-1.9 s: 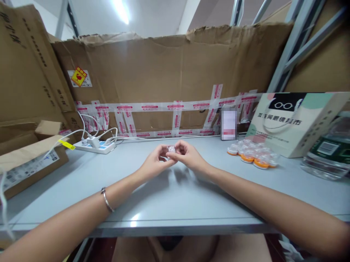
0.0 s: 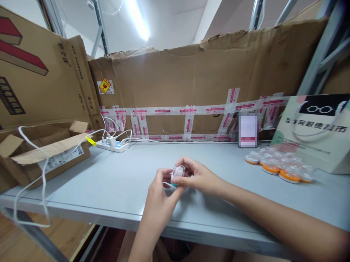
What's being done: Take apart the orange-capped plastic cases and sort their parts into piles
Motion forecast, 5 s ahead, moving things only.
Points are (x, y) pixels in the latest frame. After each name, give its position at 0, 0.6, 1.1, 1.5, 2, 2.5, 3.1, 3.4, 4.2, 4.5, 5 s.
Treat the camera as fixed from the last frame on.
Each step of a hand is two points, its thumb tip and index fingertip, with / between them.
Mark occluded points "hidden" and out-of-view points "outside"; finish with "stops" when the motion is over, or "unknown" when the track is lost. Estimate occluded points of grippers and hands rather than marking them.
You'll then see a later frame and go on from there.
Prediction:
clear plastic cap: (178, 172) (180, 159) (177, 161) (177, 162) (178, 163) stops
white round disc: (176, 180) (178, 164) (177, 166) (177, 166) (177, 167) stops
left hand: (184, 184)/(175, 173) (183, 172)/(179, 167) (183, 172)/(174, 167) (182, 173)/(178, 168) (182, 175)/(178, 169) (183, 180)/(181, 171) stops
right hand: (172, 182)/(176, 172) (176, 165)/(179, 161) (175, 168)/(181, 162) (178, 166)/(175, 162) (174, 170)/(181, 161) (175, 169)/(180, 165) (177, 171)/(177, 154) (177, 171)/(178, 157) (177, 168)/(173, 155) (176, 171)/(174, 156) (178, 168)/(172, 160)

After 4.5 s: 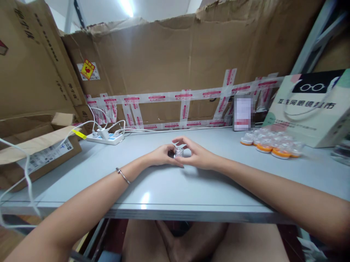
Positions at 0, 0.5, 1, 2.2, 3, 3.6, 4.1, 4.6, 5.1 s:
clear plastic cap: (179, 151) (179, 151) (181, 136) (219, 129) stops
white round disc: (178, 156) (178, 156) (178, 158) (178, 157) (178, 156) (178, 154) (176, 148) stops
white lens holder stem: hidden hidden (178, 154) (179, 152) (179, 150) (182, 141) (184, 136) (191, 132) (188, 140)
left hand: (183, 167)/(179, 157) (183, 166)/(179, 158) (184, 166)/(179, 157) (183, 165)/(181, 158) (185, 162)/(183, 160) (184, 160)/(183, 156) (180, 149)/(177, 137) (193, 137)/(195, 134) (187, 144)/(194, 139)
right hand: (176, 158)/(173, 143) (177, 155)/(171, 147) (182, 138)/(181, 127) (179, 155)/(178, 151) (180, 154)/(177, 154) (180, 145)/(180, 143) (185, 141)/(183, 136) (193, 138)/(194, 138) (192, 138)/(188, 139)

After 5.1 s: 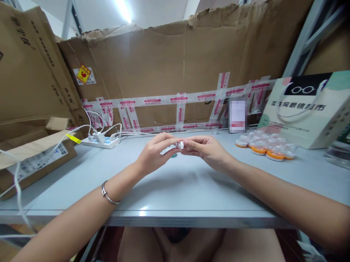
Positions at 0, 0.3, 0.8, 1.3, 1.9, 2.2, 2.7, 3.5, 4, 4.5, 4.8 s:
white lens holder stem: (180, 145) (178, 146) (180, 150) (178, 147) (175, 144) (176, 146) (177, 149) (173, 145) (176, 149) (177, 148) (179, 152)
white lens basket lid: hidden hidden hidden (182, 147) (182, 145) (181, 147) (181, 151) (197, 143) hidden hidden hidden
left hand: (179, 149)/(185, 143) (177, 150)/(182, 145) (179, 153)/(182, 151) (178, 151)/(180, 145) (176, 150)/(177, 143) (177, 151)/(177, 145) (179, 153)/(180, 149) (174, 149)/(175, 144) (176, 150)/(176, 149) (177, 153)/(180, 147) (177, 154)/(182, 151)
right hand: (184, 142)/(180, 143) (182, 144)/(178, 147) (180, 150)/(176, 150) (182, 145)/(178, 147) (184, 142)/(181, 143) (186, 136)/(184, 145) (178, 150)/(184, 151) (197, 132)/(197, 137) (179, 153)/(177, 151) (179, 152)/(177, 152) (177, 149)/(178, 152)

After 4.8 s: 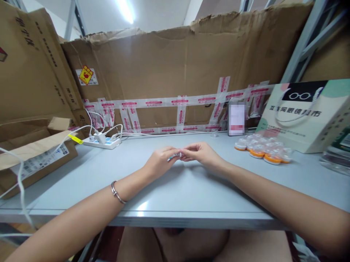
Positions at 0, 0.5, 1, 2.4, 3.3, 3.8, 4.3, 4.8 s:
white lens holder stem: (180, 154) (181, 153) (182, 146) (178, 141) (173, 139) (176, 140) (200, 128) (213, 138)
white lens basket lid: hidden hidden hidden (180, 143) (199, 140) (198, 142) stops
left hand: (179, 156)/(184, 154) (180, 155)/(183, 153) (180, 150)/(183, 149) (178, 146)/(178, 144) (175, 144)/(175, 142) (177, 145)/(178, 142) (177, 145)/(177, 137) (170, 138)/(173, 138)
right hand: (179, 152)/(179, 155) (181, 154)/(180, 155) (183, 149)/(182, 150) (179, 142)/(180, 144) (197, 138)/(201, 140) (181, 138)/(184, 139) (200, 129)/(200, 128) (212, 139)/(209, 139)

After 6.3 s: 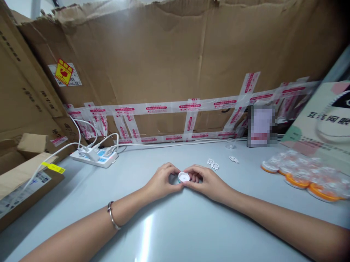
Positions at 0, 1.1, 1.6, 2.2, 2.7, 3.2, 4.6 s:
teal round case base: (184, 180) (185, 188) (188, 189) stops
white round disc: (184, 177) (175, 153) stops
small white gear: hidden (184, 185) (186, 186) (187, 189) (158, 167) hidden hidden
small white gear: hidden (188, 190) (190, 191) (192, 194) (190, 193) (190, 193) (144, 172)
left hand: (182, 184)/(183, 177) (186, 195)/(185, 185) (187, 188)/(186, 184) (185, 190)/(185, 193) (159, 167)/(160, 169) (150, 170)/(154, 168) (139, 171)/(142, 173)
right hand: (183, 183)/(182, 176) (184, 165)/(182, 159) (191, 193)/(186, 185) (193, 198)/(185, 190) stops

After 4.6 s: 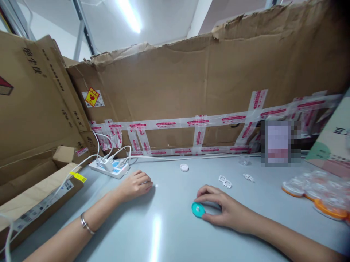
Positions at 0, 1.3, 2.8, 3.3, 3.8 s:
left hand: (150, 184)/(153, 186) (199, 208)/(197, 210) (141, 182)/(140, 184) (136, 177)/(141, 178) (202, 217)/(197, 203)

